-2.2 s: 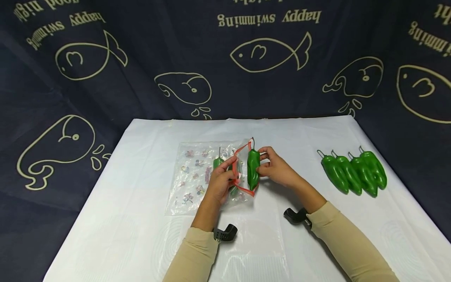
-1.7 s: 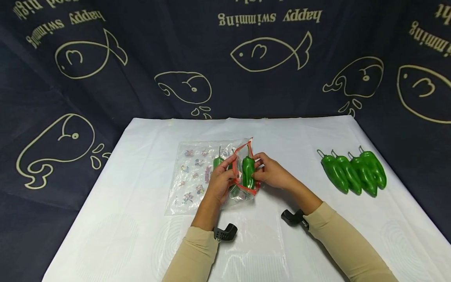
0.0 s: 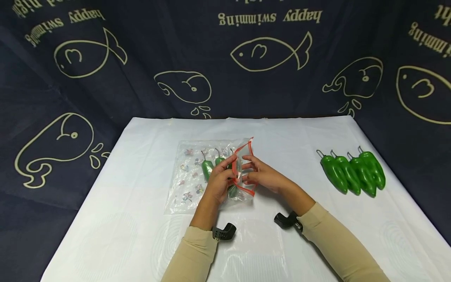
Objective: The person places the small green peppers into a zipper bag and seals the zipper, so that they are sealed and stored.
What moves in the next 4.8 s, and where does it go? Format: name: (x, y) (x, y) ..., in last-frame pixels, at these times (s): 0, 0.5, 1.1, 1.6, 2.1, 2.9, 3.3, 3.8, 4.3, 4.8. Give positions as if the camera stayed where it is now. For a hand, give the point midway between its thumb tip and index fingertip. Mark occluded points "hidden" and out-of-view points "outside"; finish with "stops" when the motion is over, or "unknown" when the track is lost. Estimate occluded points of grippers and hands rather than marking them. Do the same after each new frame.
small green pepper: (334, 173) (334, 173) (334, 173) (333, 173) (333, 173) (333, 172) (332, 172) (331, 173) (330, 177) (323, 173)
right hand: (245, 166) (254, 165) (283, 161) (305, 158) (325, 159) (329, 162) (330, 161) (329, 163) (328, 165) (322, 161)

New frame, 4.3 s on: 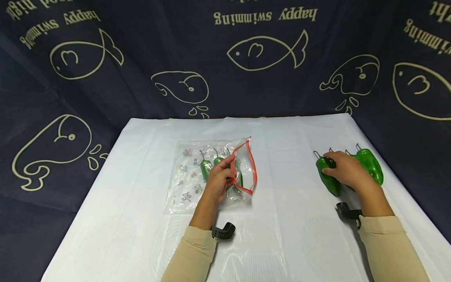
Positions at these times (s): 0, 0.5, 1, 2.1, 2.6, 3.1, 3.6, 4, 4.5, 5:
small green pepper: (328, 175) (321, 172) (306, 166) (277, 164) (262, 159) (251, 168) (246, 173) (244, 174) (242, 175) (237, 174)
right hand: (326, 163) (320, 159) (307, 153) (281, 151) (267, 149) (255, 158) (250, 165) (247, 167) stops

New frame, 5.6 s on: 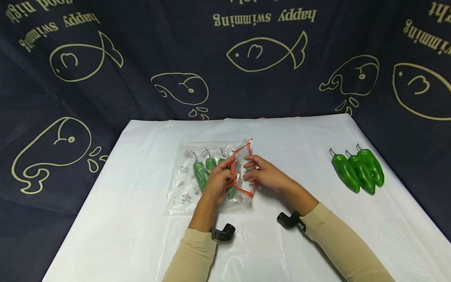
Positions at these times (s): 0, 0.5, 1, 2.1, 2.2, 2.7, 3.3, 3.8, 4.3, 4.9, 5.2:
small green pepper: (345, 172) (345, 172) (345, 172) (345, 172) (345, 172) (344, 172) (344, 174) (343, 175) (340, 175) (327, 172) (316, 170)
right hand: (248, 166) (264, 159) (280, 158) (334, 155) (338, 156) (345, 161) (345, 162) (344, 163) (340, 163) (328, 161) (318, 159)

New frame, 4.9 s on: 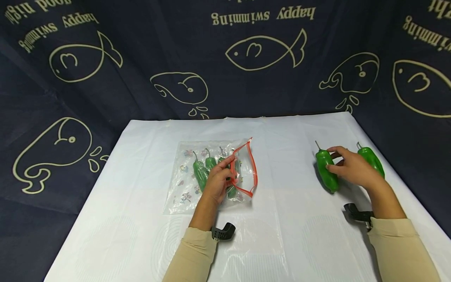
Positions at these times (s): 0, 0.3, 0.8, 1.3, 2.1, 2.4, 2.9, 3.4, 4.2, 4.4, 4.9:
small green pepper: (327, 171) (315, 169) (297, 167) (280, 167) (257, 165) (256, 159) (250, 170) (247, 173) (243, 172) (241, 172) (238, 172)
right hand: (328, 159) (318, 157) (300, 157) (284, 157) (262, 155) (263, 150) (256, 162) (251, 166) (250, 167) (247, 166) (244, 167)

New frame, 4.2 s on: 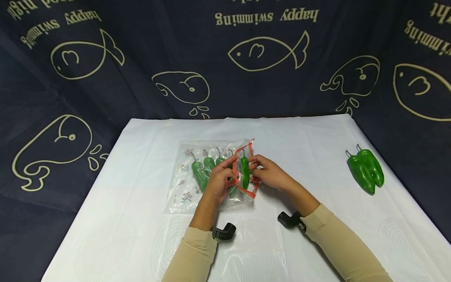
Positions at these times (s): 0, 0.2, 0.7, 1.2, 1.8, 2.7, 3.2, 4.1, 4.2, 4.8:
right hand: (251, 167) (248, 167) (245, 167) (251, 166) (276, 162) (314, 155) (344, 153) (363, 162) (362, 162) (356, 165)

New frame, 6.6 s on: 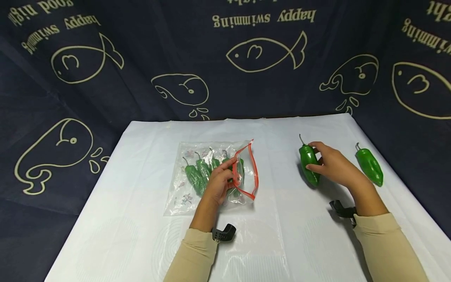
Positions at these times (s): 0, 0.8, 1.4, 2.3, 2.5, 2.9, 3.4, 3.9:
small green pepper: (309, 164) (280, 162) (261, 161) (250, 173) (248, 174) (247, 175) (248, 175) (245, 173)
right hand: (310, 157) (281, 154) (267, 153) (253, 166) stops

